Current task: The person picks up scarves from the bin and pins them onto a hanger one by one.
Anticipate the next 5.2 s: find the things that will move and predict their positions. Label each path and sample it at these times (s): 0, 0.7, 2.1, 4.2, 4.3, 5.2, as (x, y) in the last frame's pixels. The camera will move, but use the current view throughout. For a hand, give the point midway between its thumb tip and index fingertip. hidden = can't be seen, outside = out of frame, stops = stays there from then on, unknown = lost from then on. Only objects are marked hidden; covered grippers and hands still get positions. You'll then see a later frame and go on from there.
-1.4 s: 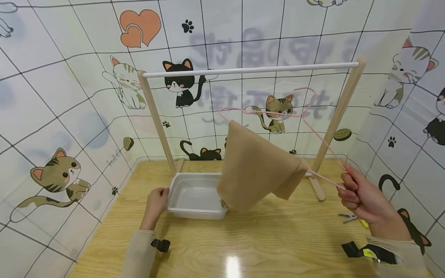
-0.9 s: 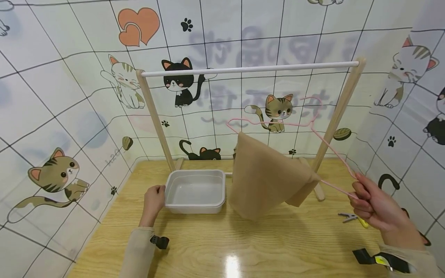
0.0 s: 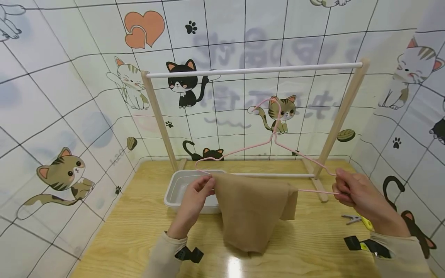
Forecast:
pink wire hanger: (273, 142) (255, 142) (246, 141) (253, 137) (255, 135) (253, 141)
left hand: (219, 181) (225, 182) (274, 187) (224, 169) unknown
right hand: (347, 183) (329, 179) (319, 179) (329, 177) stops

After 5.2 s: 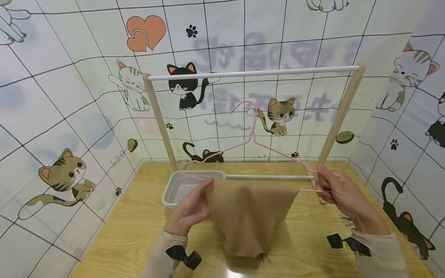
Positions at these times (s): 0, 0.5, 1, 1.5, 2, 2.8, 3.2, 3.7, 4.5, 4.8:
pink wire hanger: (252, 142) (256, 139) (253, 143) (257, 138) (252, 140) (244, 142) (242, 143) (239, 146) (248, 145) (251, 143)
left hand: (220, 183) (222, 187) (219, 183) (218, 179) (236, 185) (253, 183) (259, 188) (271, 189) (253, 184) (234, 185)
right hand: (329, 178) (331, 179) (329, 180) (333, 178) (328, 179) (321, 178) (320, 179) (317, 179) (326, 179) (328, 179)

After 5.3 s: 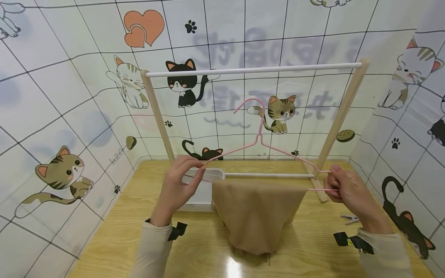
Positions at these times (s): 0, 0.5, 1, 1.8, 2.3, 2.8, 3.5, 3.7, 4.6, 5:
pink wire hanger: (259, 144) (254, 146) (248, 148) (246, 151) (246, 152) (248, 151) (246, 152) (246, 152) (245, 149) (243, 149)
tan scarf: (257, 214) (256, 215) (253, 217) (251, 220) (249, 220) (250, 220) (248, 218) (248, 218) (243, 215) (241, 214)
left hand: (209, 169) (204, 168) (208, 172) (202, 177) (188, 174) (198, 177) (193, 176) (191, 176) (188, 172) (186, 171)
right hand: (339, 179) (335, 177) (329, 178) (325, 179) (325, 180) (325, 180) (326, 174) (329, 172) (365, 194) (370, 198)

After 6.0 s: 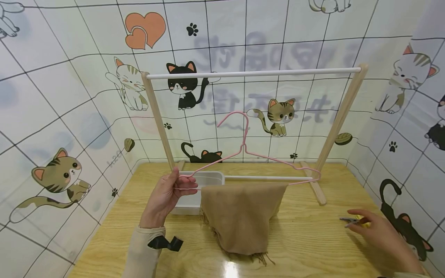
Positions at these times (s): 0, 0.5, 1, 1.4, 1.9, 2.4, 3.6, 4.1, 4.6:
gray clothespin: (350, 222) (350, 222) (350, 224) (352, 225) (351, 227) (352, 218) (338, 207) (321, 204) (312, 201)
right hand: (351, 217) (348, 222) (348, 224) (350, 228) (349, 228) (355, 216) (351, 211) (335, 207) (328, 204)

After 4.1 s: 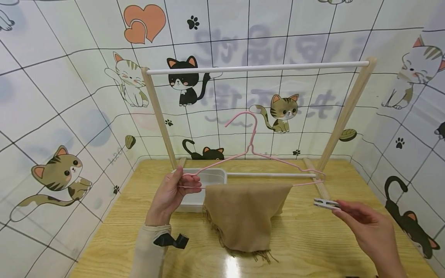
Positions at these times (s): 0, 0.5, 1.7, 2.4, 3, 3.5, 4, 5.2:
pink wire hanger: (250, 153) (251, 154) (251, 155) (251, 155) (253, 156) (254, 158) (256, 159) (260, 161)
gray clothespin: (327, 204) (319, 200) (280, 192) (261, 188) (236, 189) (225, 189) (220, 188) (213, 190)
right hand: (340, 206) (333, 203) (292, 195) (273, 192) (248, 190) (236, 190) (229, 188) (217, 187)

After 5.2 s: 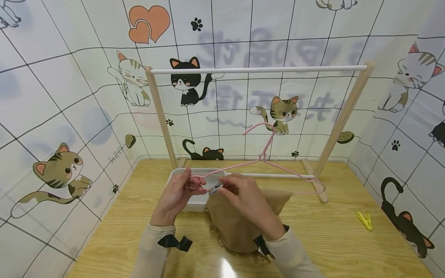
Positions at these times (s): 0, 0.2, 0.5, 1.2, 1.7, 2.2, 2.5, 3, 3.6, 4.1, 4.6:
pink wire hanger: (262, 160) (261, 159) (261, 159) (259, 158) (256, 157) stops
right hand: (220, 185) (219, 184) (216, 184) (214, 182) (247, 188) (291, 182) (315, 178) (351, 174) (368, 187) (365, 198) (361, 207)

